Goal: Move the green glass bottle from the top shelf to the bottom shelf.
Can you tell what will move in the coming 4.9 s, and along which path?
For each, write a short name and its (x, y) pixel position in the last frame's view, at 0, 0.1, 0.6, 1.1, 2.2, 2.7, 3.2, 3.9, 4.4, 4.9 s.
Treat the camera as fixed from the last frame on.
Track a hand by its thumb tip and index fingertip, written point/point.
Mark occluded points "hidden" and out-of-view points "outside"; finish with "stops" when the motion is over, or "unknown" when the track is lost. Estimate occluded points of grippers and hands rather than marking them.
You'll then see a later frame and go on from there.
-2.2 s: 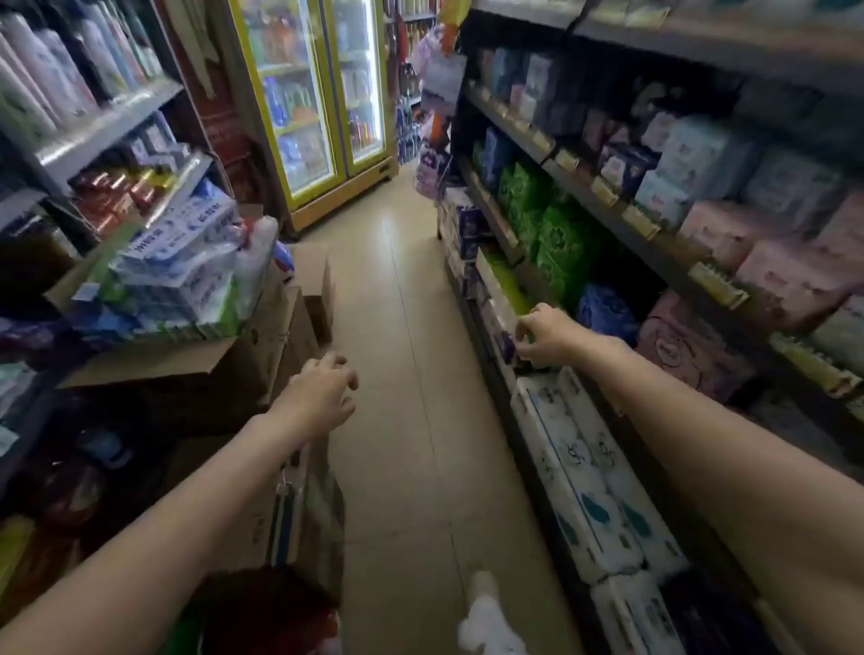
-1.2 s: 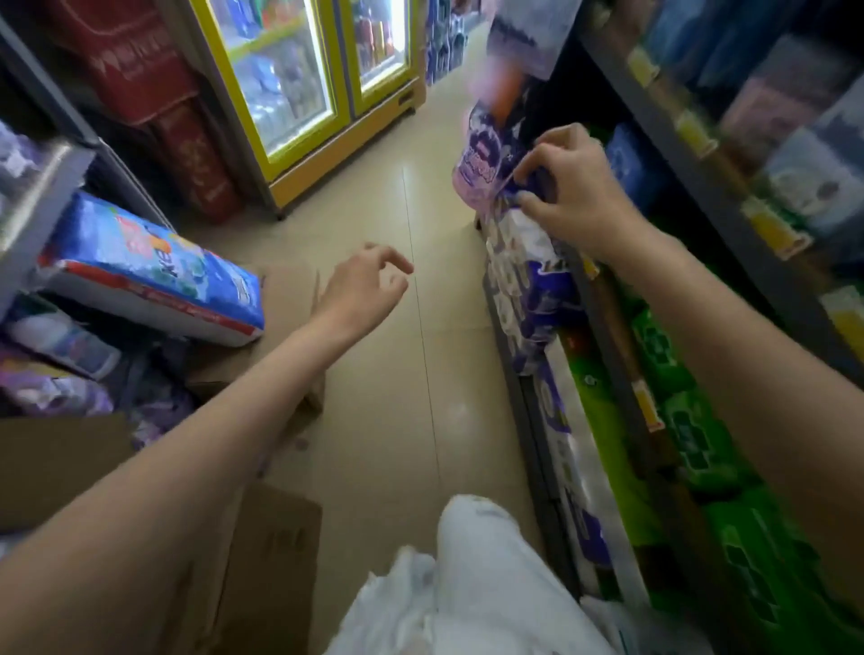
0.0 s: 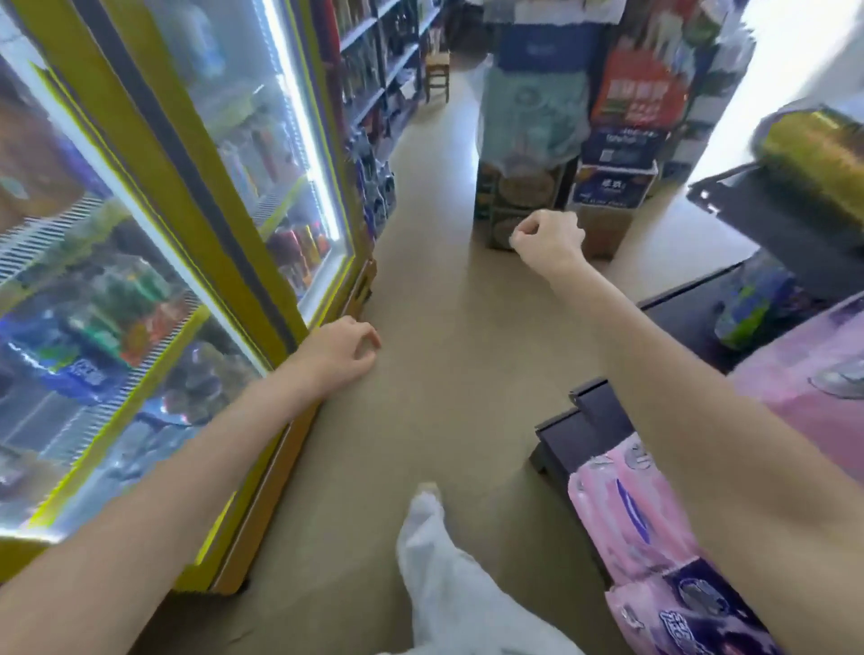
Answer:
green glass bottle: hidden hidden hidden hidden outside outside outside (675, 215) (583, 373) (609, 410)
left hand: (371, 346)/(377, 339) (384, 284)/(385, 288) (490, 122)/(499, 124) (722, 58)/(730, 64) outside outside outside (705, 242)/(715, 248) (628, 378)/(636, 390) (629, 399)/(637, 413)
right hand: (519, 230)/(516, 231) (514, 205)/(513, 207) (662, 59)/(663, 61) (831, 44)/(843, 51) outside outside outside (674, 220)/(693, 204) (587, 366)/(592, 374) (615, 396)/(615, 413)

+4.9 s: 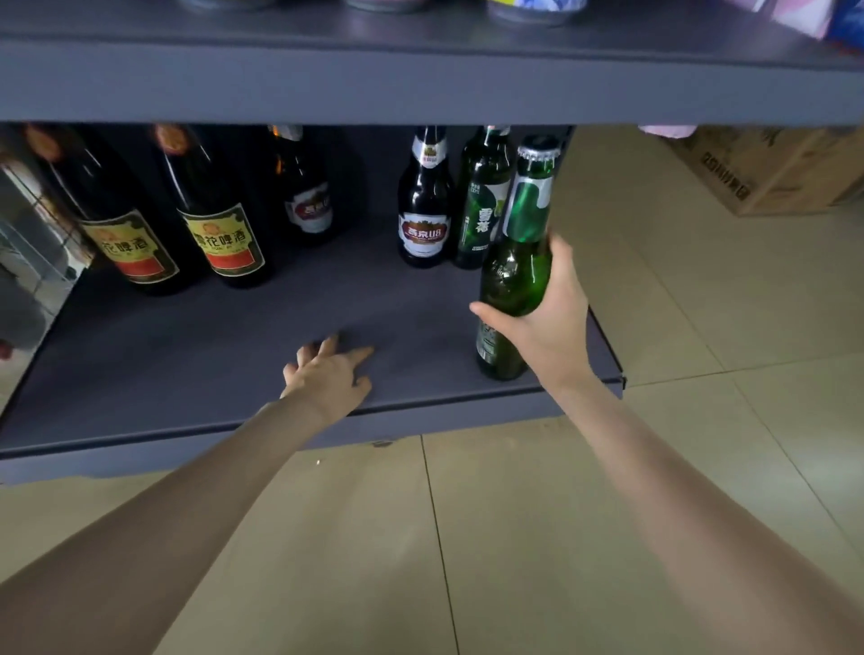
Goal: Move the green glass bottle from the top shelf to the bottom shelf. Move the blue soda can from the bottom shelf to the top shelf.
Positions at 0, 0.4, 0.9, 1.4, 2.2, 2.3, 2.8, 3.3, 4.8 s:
green glass bottle: (514, 277) (525, 240) (536, 233) (545, 212) (531, 199) (531, 199) (531, 199) hidden hidden
blue and yellow can: (536, 11) (536, 11) (536, 11) (536, 11) (536, 11) outside outside hidden hidden
left hand: (364, 369)/(372, 335) (382, 371)/(379, 334) (375, 369)/(379, 332) (374, 370)/(379, 332) outside outside outside unknown
right hand: (471, 305)/(534, 233) (486, 254)/(560, 205) (486, 296)/(539, 266) (501, 272)/(551, 251) outside unknown

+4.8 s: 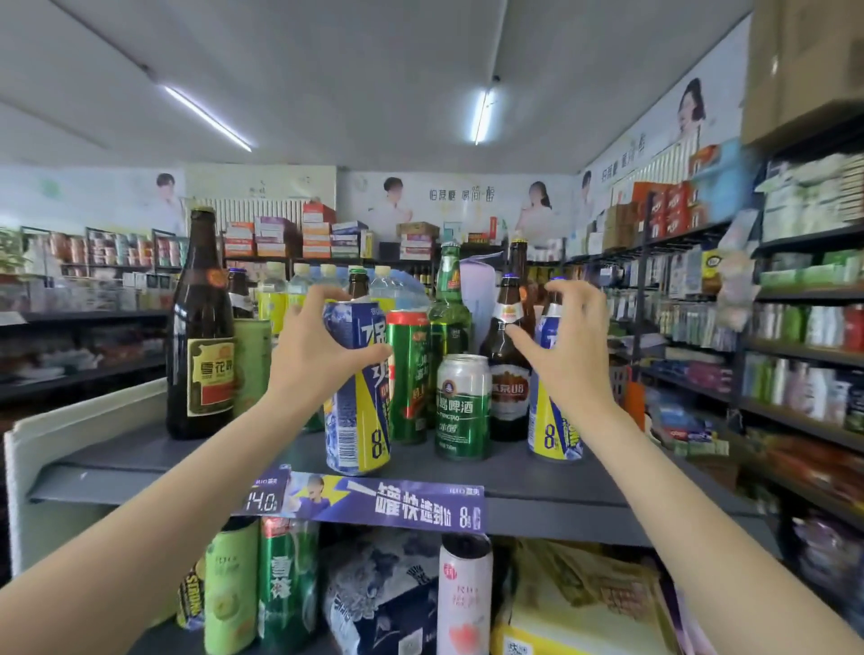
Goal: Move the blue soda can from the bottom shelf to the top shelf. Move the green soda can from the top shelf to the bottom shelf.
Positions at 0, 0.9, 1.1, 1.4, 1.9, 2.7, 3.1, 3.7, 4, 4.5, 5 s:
blue and yellow can: (358, 385) (474, 383) stops
short green and silver can: (463, 405) (576, 428) (572, 445) (557, 504) outside outside outside outside outside outside outside
left hand: (395, 347)/(349, 298) (511, 354)/(472, 310) (506, 356)/(467, 305) (430, 402)/(419, 352) outside outside outside outside outside outside outside
right hand: (506, 325)/(542, 288) (541, 439)/(564, 354) (538, 457)/(559, 376) (516, 511)/(557, 418) outside outside outside outside outside outside outside

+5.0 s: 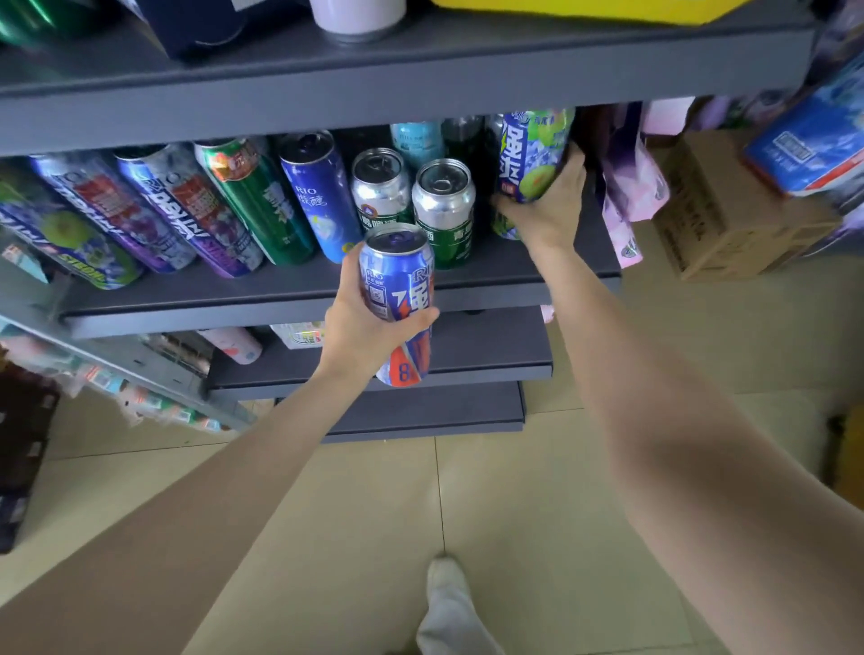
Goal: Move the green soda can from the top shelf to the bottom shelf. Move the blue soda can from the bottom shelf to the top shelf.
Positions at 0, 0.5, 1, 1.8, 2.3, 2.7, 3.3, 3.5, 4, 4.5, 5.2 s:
blue and red can: (400, 304) (360, 360) hidden hidden hidden hidden hidden hidden hidden hidden hidden
blue and lime-green can: (529, 169) (605, 286) hidden hidden hidden hidden hidden hidden hidden hidden hidden
left hand: (439, 316)/(382, 249) (420, 408)/(352, 242) unknown
right hand: (495, 197)/(564, 151) (505, 348)/(601, 242) unknown

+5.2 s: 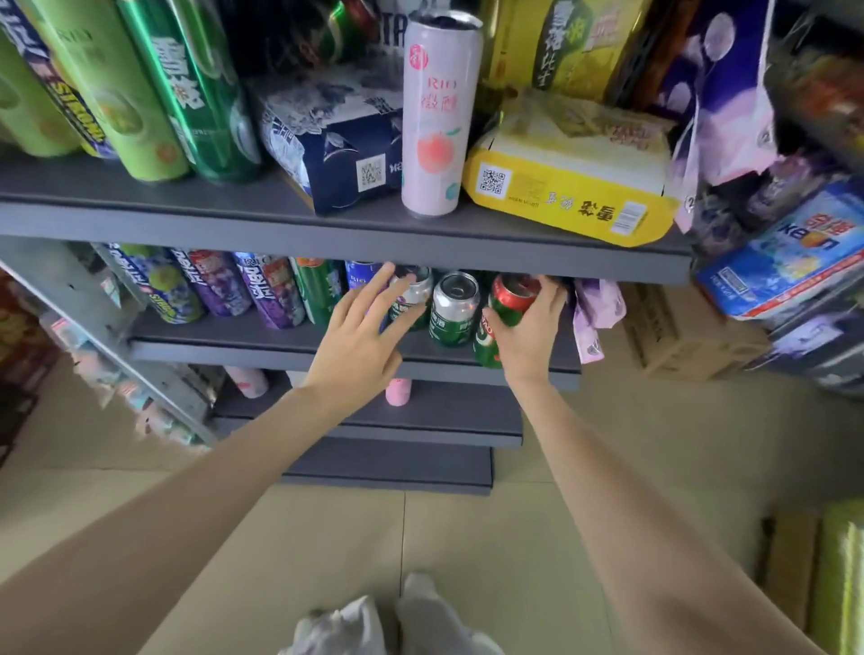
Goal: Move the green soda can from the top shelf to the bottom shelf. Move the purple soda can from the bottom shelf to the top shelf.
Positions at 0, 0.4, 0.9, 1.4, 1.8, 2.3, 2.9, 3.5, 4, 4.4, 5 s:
green Tsingtao can with red top: (504, 319) (507, 310) (493, 287) stops
blue and purple can: (270, 290) (270, 290) (270, 290) (270, 290) (257, 281) (267, 296) (283, 317) (310, 302) hidden outside outside
blue and lime-green can: (157, 282) (157, 282) (157, 282) (157, 282) (157, 282) (157, 282) (152, 262) outside outside outside outside
left hand: (385, 341)/(414, 307) (370, 362)/(371, 317) (312, 396)/(305, 345) (213, 409)/(206, 359) (166, 401)/(158, 353) (157, 378)/(144, 331) (186, 282)/(132, 259) (49, 256)/outside unknown
right hand: (485, 311)/(532, 278) (481, 344)/(518, 322) (489, 334)/(518, 316) (313, 343)/(328, 292) (249, 301)/(253, 242) (236, 310)/(267, 294) (260, 340)/(273, 291) (219, 290)/(276, 166) unknown

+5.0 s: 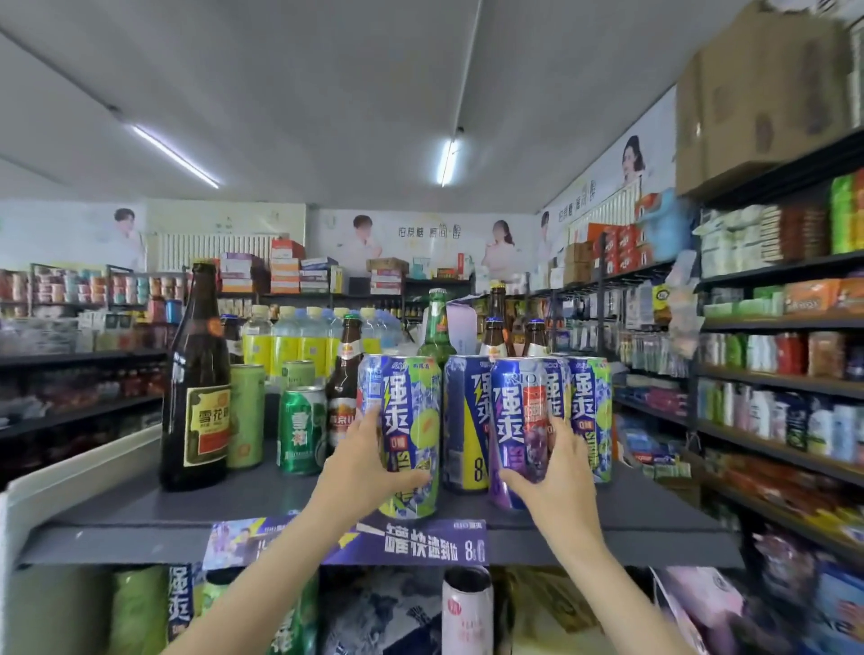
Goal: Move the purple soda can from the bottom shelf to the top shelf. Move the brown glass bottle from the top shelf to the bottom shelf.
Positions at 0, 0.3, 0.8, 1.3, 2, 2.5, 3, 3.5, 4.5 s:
blue and purple can: (518, 432) (510, 425) (506, 423) (501, 438) (501, 438) (501, 438) (501, 438) hidden hidden
blue and lime-green can: (409, 435) (424, 427) (435, 418) (429, 433) (429, 433) (429, 433) hidden hidden hidden
brown glass bottle with blue cap: (495, 344) (495, 344) (495, 344) (495, 344) (502, 336) (505, 235) (450, 447) outside outside
left hand: (433, 464)/(376, 391) (447, 459)/(389, 385) (461, 447)/(407, 375) (479, 338)/(473, 300) (499, 346)/(479, 347) (494, 305)/(460, 260) (441, 587)/(404, 444) outside outside
right hand: (495, 467)/(544, 413) (485, 459)/(539, 411) (485, 458)/(537, 406) (494, 324)/(511, 287) (487, 321)/(494, 283) (506, 172)/(523, 127) (464, 378)/(465, 355) outside outside

